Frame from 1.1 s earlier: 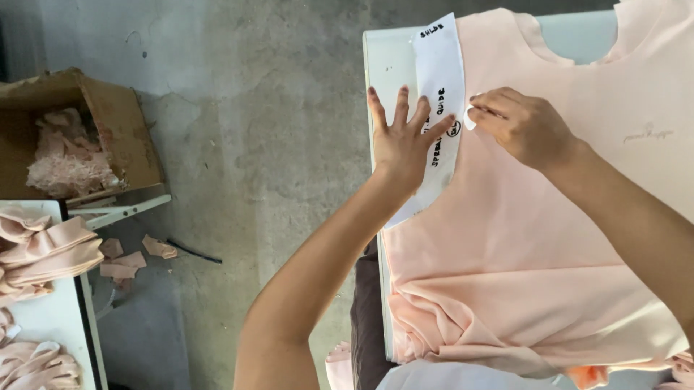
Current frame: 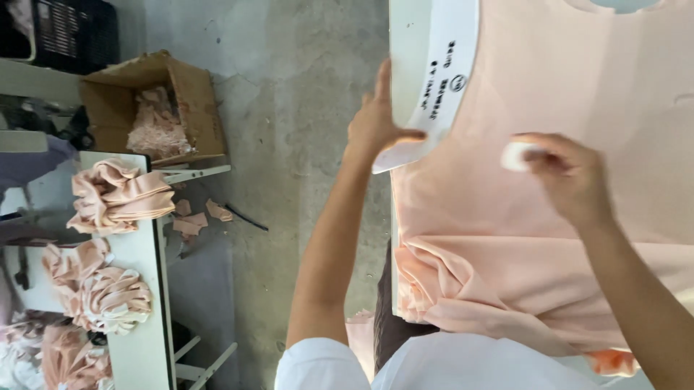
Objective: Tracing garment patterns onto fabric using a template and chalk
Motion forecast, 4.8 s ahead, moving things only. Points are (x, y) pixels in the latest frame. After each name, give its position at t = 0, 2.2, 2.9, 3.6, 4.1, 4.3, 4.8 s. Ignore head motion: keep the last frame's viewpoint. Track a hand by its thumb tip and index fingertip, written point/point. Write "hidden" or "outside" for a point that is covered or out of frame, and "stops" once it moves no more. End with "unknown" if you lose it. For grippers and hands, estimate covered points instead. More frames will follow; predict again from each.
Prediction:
curved white template with gray cardboard back: (445, 92) outside outside outside outside outside outside
peach fabric shirt panel: (575, 152) hidden (644, 270) stops
right hand: (521, 157)/(517, 143) outside outside outside outside outside outside

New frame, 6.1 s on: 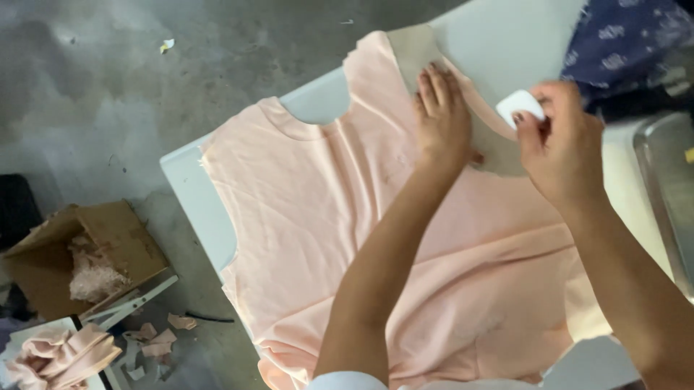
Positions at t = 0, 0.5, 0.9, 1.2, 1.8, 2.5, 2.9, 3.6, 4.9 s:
curved white template with gray cardboard back: (480, 139) (447, 144) (451, 130) (440, 125) (440, 125) (439, 153) (418, 127) (190, 258) (153, 291)
white tailor's chalk: (519, 109) (398, 53) (511, 99) (501, 138) (433, 129) hidden hidden (284, 235) (266, 247)
peach fabric shirt panel: (363, 206) (363, 206) (363, 206) (363, 206) (363, 206) (363, 206) (363, 206) (362, 204) (284, 252)
left hand: (481, 164)/(445, 71) (477, 152)/(461, 97) (485, 164)/(450, 75) (462, 147)/(445, 79) (412, 98)/(409, 69) (288, 181)/(248, 161) (181, 181)/(150, 163) (243, 287)/(235, 287) (209, 310)/(191, 279)
right hand: (519, 119)/(527, 101) (396, 52)/(386, 45) (503, 93)/(516, 83) (500, 136)/(510, 127) (441, 135)/(433, 121) (453, 158)/(472, 118) (483, 132)/(479, 123) (272, 230)/(259, 199) (257, 247)/(241, 218)

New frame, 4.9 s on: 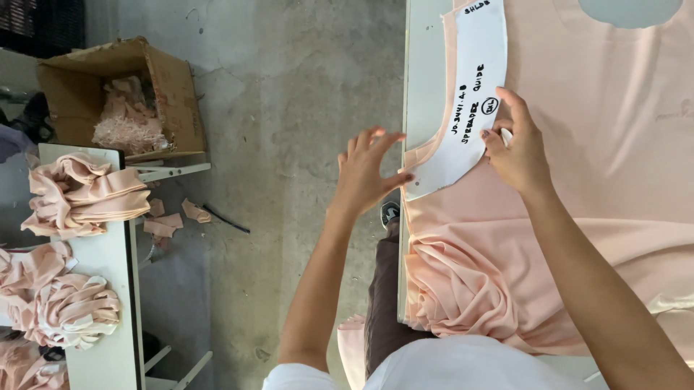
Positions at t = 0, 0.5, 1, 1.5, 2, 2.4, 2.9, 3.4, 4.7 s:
curved white template with gray cardboard back: (475, 108) (471, 101) (461, 107) (461, 109) (462, 110) (460, 108) (459, 101) (462, 91) (461, 100)
white tailor's chalk: (505, 136) (496, 133) (491, 136) (492, 134) (497, 128) (501, 122) (506, 115) (506, 65) hidden
left hand: (410, 179)/(404, 137) (422, 190)/(447, 114) (417, 193)/(447, 119) (420, 194)/(451, 116) (418, 193)/(451, 119) (417, 195)/(454, 112) (418, 196)/(470, 115) (423, 168)/(484, 116) (419, 172)/(481, 100)
right hand: (490, 133)/(498, 92) (482, 135)/(491, 92) (477, 139)/(483, 94) (475, 137)/(483, 94) (471, 140)/(481, 95) (468, 139)/(488, 96) (501, 92)/(513, 66) (507, 68)/(509, 51) (488, 132)/(491, 138)

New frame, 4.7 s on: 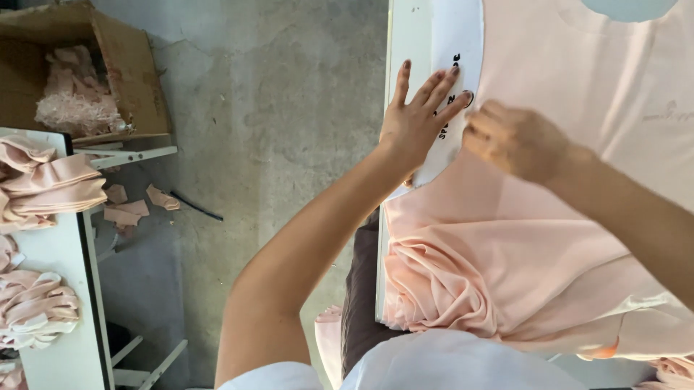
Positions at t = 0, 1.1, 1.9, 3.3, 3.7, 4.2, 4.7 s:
curved white template with gray cardboard back: (451, 97) (389, 92) (683, 198) (659, 193) (668, 190) outside outside
peach fabric shirt panel: (591, 130) (591, 130) (591, 130) (591, 130) (593, 125) (617, 148) (564, 311)
left hand: (401, 168)/(470, 94) (405, 161)/(380, 143) outside (486, 36)/(416, 18) (465, 32)/(460, 31) (531, 74)/(524, 78) (478, 384)/(475, 370)
right hand: (476, 129)/(478, 136) (644, 218)/(643, 218) (672, 243)/(672, 240) (651, 236)/(658, 243) (664, 240)/(659, 249) outside outside

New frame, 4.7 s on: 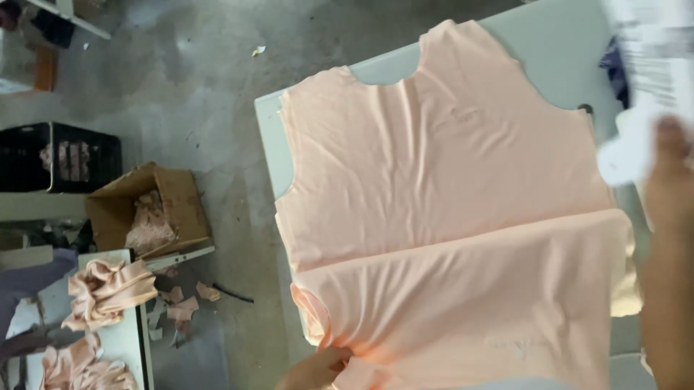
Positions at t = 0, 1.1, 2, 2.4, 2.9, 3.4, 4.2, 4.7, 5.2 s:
curved white template with gray cardboard back: (656, 65) (580, 102) (573, 101) (572, 101) (574, 96) (573, 102) (510, 90) stops
peach fabric shirt panel: (472, 309) (488, 263) stops
peach fabric shirt panel: (434, 168) (434, 168) (417, 175) (412, 181) (408, 183) (403, 194) stops
left hand: (353, 372)/(361, 366) (443, 85)/(451, 70) (462, 47)/(493, 26) (470, 50)/(486, 32) (476, 41)/(487, 38) (504, 77)/(508, 44) (495, 99)/(503, 36) (502, 92)/(501, 40) (503, 96)/(506, 35)
right hand: (664, 119)/(684, 122) (575, 139)/(570, 159) (572, 140)/(568, 160) (573, 138)/(568, 161) (574, 132)/(571, 156) (573, 141)/(569, 148) (555, 146)/(561, 138) (573, 133)/(571, 125) (575, 127)/(569, 125)

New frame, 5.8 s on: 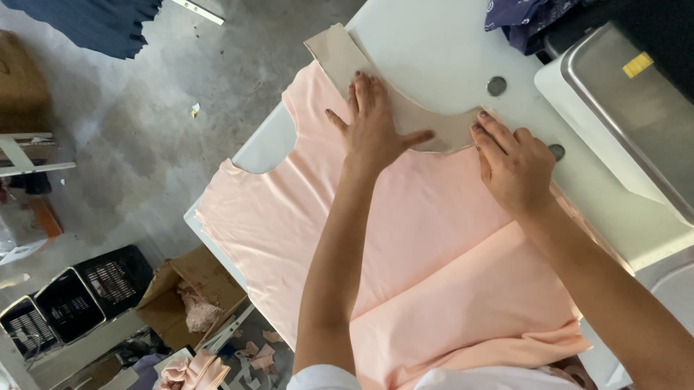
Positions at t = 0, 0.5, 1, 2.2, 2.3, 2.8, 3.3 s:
curved white template with gray cardboard back: (399, 113) (402, 116) (408, 115) (423, 118) (424, 117) (430, 116) (424, 112)
white tailor's chalk: hidden (568, 153) (509, 126) (478, 92) (419, 82) (328, 67) (420, 84)
left hand: (437, 135)/(370, 76) (447, 149)/(364, 80) (451, 145)/(366, 78) (456, 142)/(375, 74) (456, 143)/(373, 76) (451, 145)/(392, 77) (451, 131)/(378, 75)
right hand: (482, 132)/(474, 128) (543, 131)/(533, 134) (517, 130)/(512, 111) (488, 94)/(481, 83) (422, 81)/(423, 65) (329, 69)/(325, 63) (419, 79)/(422, 66)

